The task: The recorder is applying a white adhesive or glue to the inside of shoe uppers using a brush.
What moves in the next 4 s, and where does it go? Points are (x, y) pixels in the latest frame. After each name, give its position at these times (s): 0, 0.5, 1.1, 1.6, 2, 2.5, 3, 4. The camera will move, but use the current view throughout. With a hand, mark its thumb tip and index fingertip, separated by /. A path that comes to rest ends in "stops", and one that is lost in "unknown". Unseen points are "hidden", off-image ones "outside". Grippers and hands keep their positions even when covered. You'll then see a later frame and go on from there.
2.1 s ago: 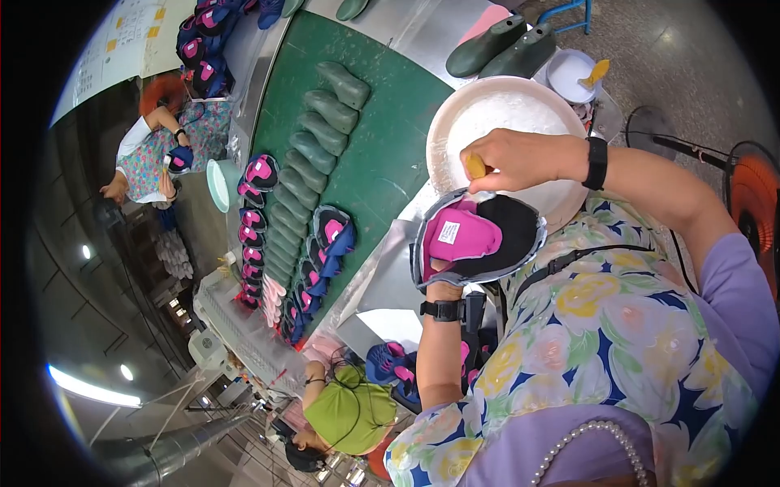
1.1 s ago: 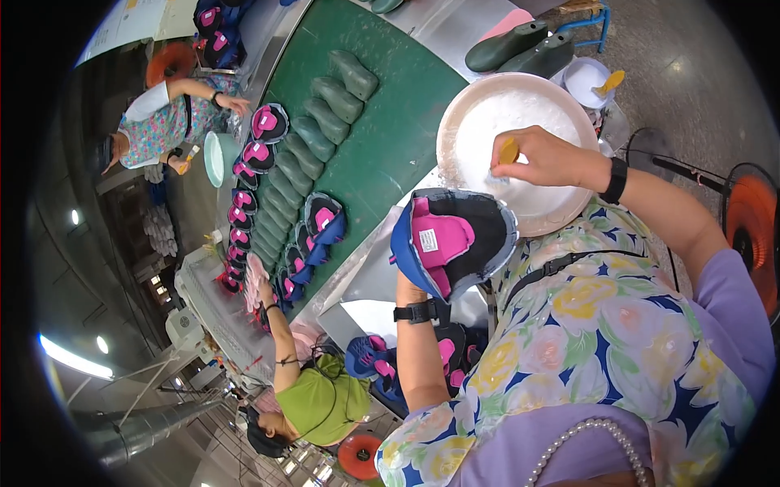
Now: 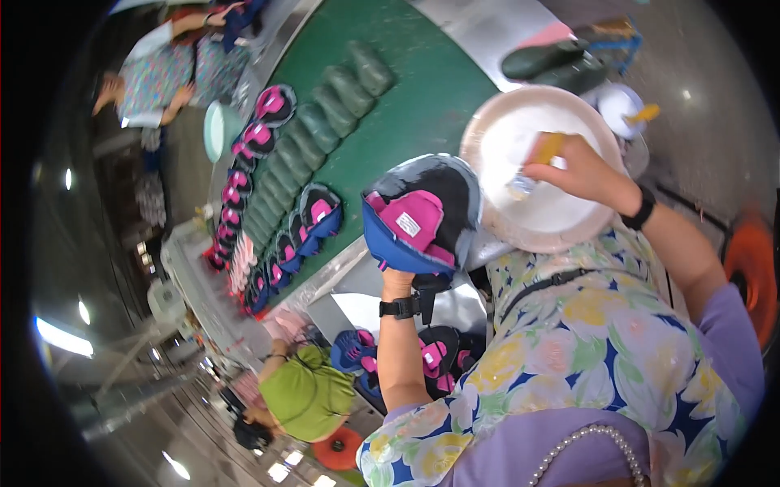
yellow-handled glue brush: (536, 162) (569, 181) (553, 172) (579, 157) (543, 202) (535, 144) (542, 165) (531, 155)
navy and pink shoe upper: (422, 215) (357, 183) (347, 192) stops
navy and pink shoe upper: hidden (427, 261) (407, 262) (443, 270) (437, 270) (466, 223) (459, 185) (492, 220)
left hand: (404, 230)/(396, 214) (357, 205)/(347, 195) (419, 290)/(414, 277) (438, 311)/(426, 301) (431, 278)/(417, 258) (424, 211)/(437, 188) (433, 194)/(412, 178) (470, 206)/(493, 199)
right hand: (530, 173)/(535, 168) (563, 183)/(569, 181) (546, 174)/(551, 173) (570, 157)/(573, 156) (546, 215)/(542, 201) (527, 164)/(537, 157) (526, 163)/(536, 176) (525, 173)/(530, 163)

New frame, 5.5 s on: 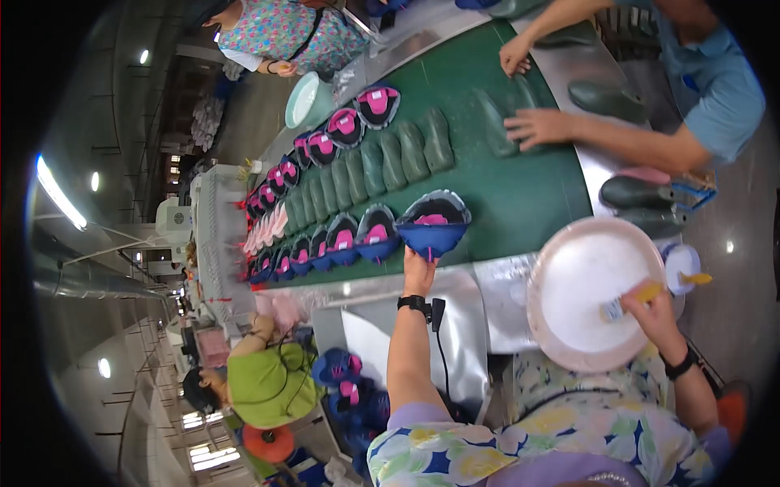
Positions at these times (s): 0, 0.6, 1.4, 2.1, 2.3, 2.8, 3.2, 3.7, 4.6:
yellow-handled glue brush: (631, 300) (602, 280) (604, 295) (606, 277) (608, 285) (606, 296) (620, 281) (616, 285) (597, 318)
navy and pink shoe upper: (434, 224) (418, 259) stops
navy and pink shoe upper: hidden hidden hidden (444, 455) (466, 454) (433, 361) (457, 345) (462, 357) (537, 348)
left hand: (424, 241)/(419, 231) (525, 335)/(531, 336) (585, 295)/(582, 288) (477, 413)/(474, 405) (451, 455)/(447, 457) (434, 346)/(429, 336) (462, 364)/(472, 339) (429, 332)/(432, 311) (493, 324)/(484, 285)
right hand: (627, 304)/(631, 302) (595, 285)/(598, 282) (595, 305)/(598, 301) (603, 278)/(601, 275) (605, 284)/(604, 281) (604, 296)/(604, 293) (611, 288)/(615, 284) (604, 299)/(609, 287) (590, 324)/(587, 317)

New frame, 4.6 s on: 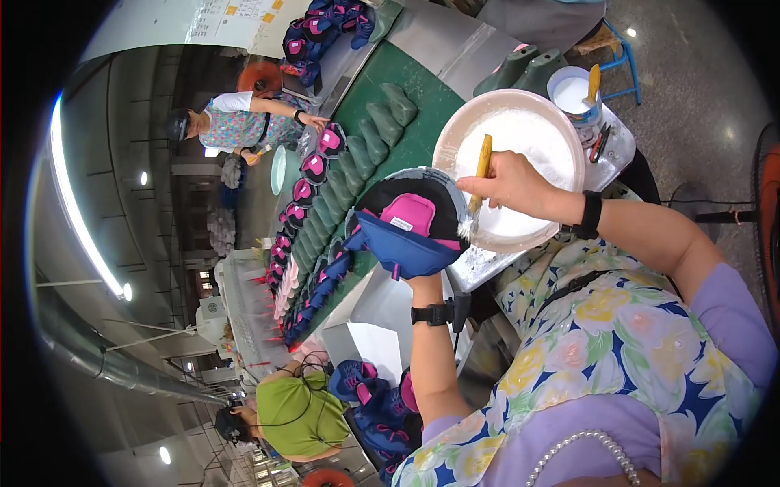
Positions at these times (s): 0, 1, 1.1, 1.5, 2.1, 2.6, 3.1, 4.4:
yellow-handled glue brush: (479, 183) (472, 228) (479, 228) (470, 214) (461, 209) (480, 159) (469, 163) (483, 141)
navy and pink shoe upper: (412, 223) (470, 254) (469, 251) (474, 234) (457, 248) (437, 250) hidden (396, 224)
left hand: (388, 231)/(377, 207) (454, 237)/(478, 224) (454, 235)/(483, 224) (468, 230)/(487, 228) (444, 235)/(473, 221) (427, 243)/(453, 228) unknown
right hand: (461, 184)/(479, 192) (474, 230)/(465, 222) (477, 230)/(472, 220) (473, 228)/(470, 211) (455, 227)/(456, 211) (483, 180)/(488, 169) (467, 178)/(476, 170) (478, 148)/(482, 143)

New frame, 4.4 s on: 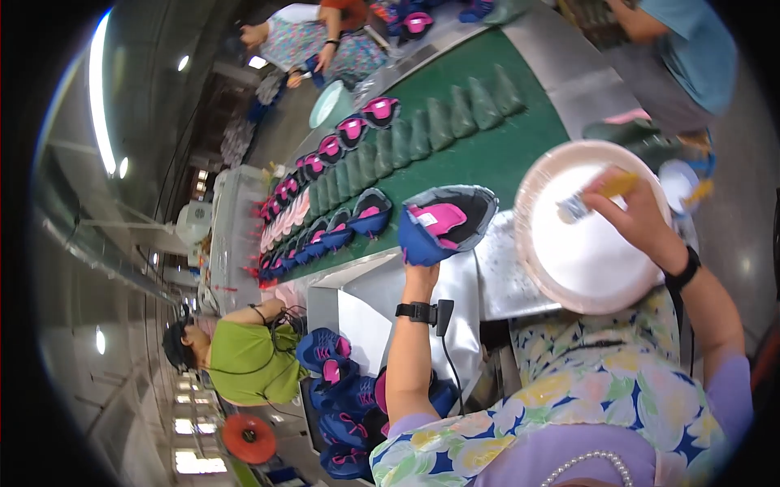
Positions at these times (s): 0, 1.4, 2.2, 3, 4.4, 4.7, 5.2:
yellow-handled glue brush: (597, 196) (575, 245) (543, 246) (550, 192) (535, 240) (549, 225) (566, 216)
navy and pink shoe upper: (446, 223) (386, 206) stops
navy and pink shoe upper: hidden (393, 325) (403, 289) (472, 265) (512, 273) (503, 263) (507, 284)
left hand: (411, 224)/(413, 210) (376, 338)/(381, 308) (387, 294)/(378, 284) (415, 254)/(415, 219) (519, 245)/(542, 251) (503, 247)/(524, 248) (463, 237)/(478, 223)
right hand: (590, 201)/(594, 197) (570, 249)/(574, 243) (541, 261)/(552, 252) (544, 211)/(551, 196) (530, 251)/(533, 232) (542, 244)/(547, 226) (560, 234)/(566, 218)

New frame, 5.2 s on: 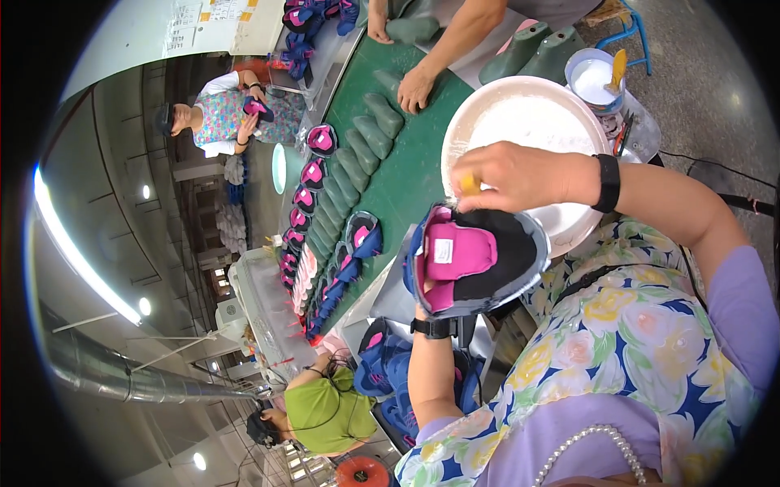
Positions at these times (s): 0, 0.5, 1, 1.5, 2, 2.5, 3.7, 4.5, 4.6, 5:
yellow-handled glue brush: (468, 187) (483, 246) (522, 153) (524, 139) (510, 157) (464, 143) (489, 187) (484, 162) (474, 178) (473, 178)
navy and pink shoe upper: (475, 259) (376, 239) (355, 221) (370, 224) stops
navy and pink shoe upper: (419, 278) (419, 278) (419, 278) (419, 278) (399, 285) (421, 222) (487, 246) (484, 248) (483, 249) (468, 245)
left hand: (412, 240)/(424, 219) (381, 243)/(371, 220) (390, 226)/(385, 220) (402, 260)/(394, 240) (386, 289)/(374, 276) (398, 236)/(393, 212) (468, 232)/(483, 207) (435, 229)/(447, 206) (432, 232)/(442, 208) (413, 241)/(410, 213)
right hand: (468, 209)/(472, 189) (483, 253)/(485, 239) (519, 158)/(524, 151) (517, 147)/(526, 146) (510, 176)/(512, 160) (452, 166)/(470, 145) (485, 218)/(479, 202) (483, 185)/(488, 170) (474, 192)/(478, 175) (481, 193)/(481, 178)

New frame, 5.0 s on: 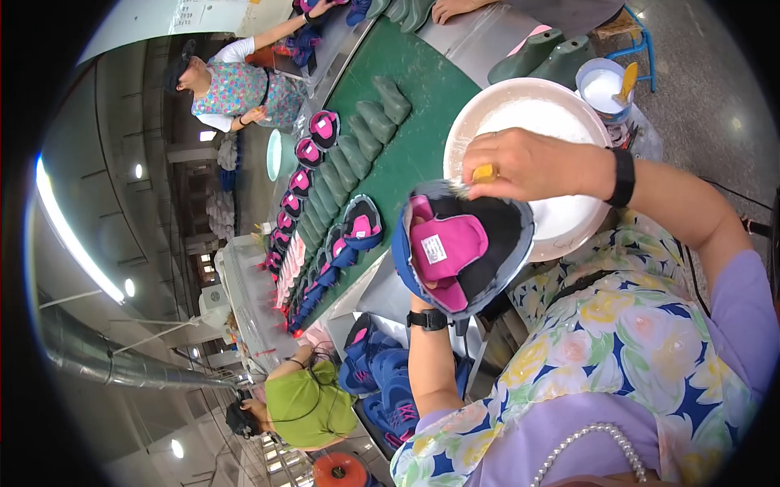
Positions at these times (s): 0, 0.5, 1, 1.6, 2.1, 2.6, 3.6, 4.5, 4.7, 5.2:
yellow-handled glue brush: (474, 179) (488, 178) (553, 142) (558, 162) (553, 158) (510, 213) (483, 144) (493, 220) (477, 242) (489, 171)
navy and pink shoe upper: (362, 223) (362, 223) (340, 232) (347, 244) stops
navy and pink shoe upper: (462, 247) (394, 219) (360, 210) stops
navy and pink shoe upper: hidden hidden hidden (376, 332) (421, 277) (425, 285) (420, 217) (473, 266) stops
stack of navy shoe uppers: hidden hidden hidden (359, 340) (374, 323) stops
left hand: (406, 239)/(404, 211) (390, 241)/(375, 232) (376, 229)/(358, 231) (377, 336)/(348, 324) (405, 292)/(379, 276) (435, 284)/(423, 268) (414, 216)/(414, 195) (427, 243)/(442, 224) (446, 244)/(456, 224) (430, 269)/(428, 248)
right hand: (481, 195)/(483, 179) (486, 187)/(493, 181) (551, 139)/(550, 137) (553, 158)/(554, 154) (548, 156)/(551, 151) (524, 229)/(523, 214) (467, 161)/(492, 147) (478, 241)/(478, 223) (469, 248)/(464, 238) (487, 200)/(494, 184)

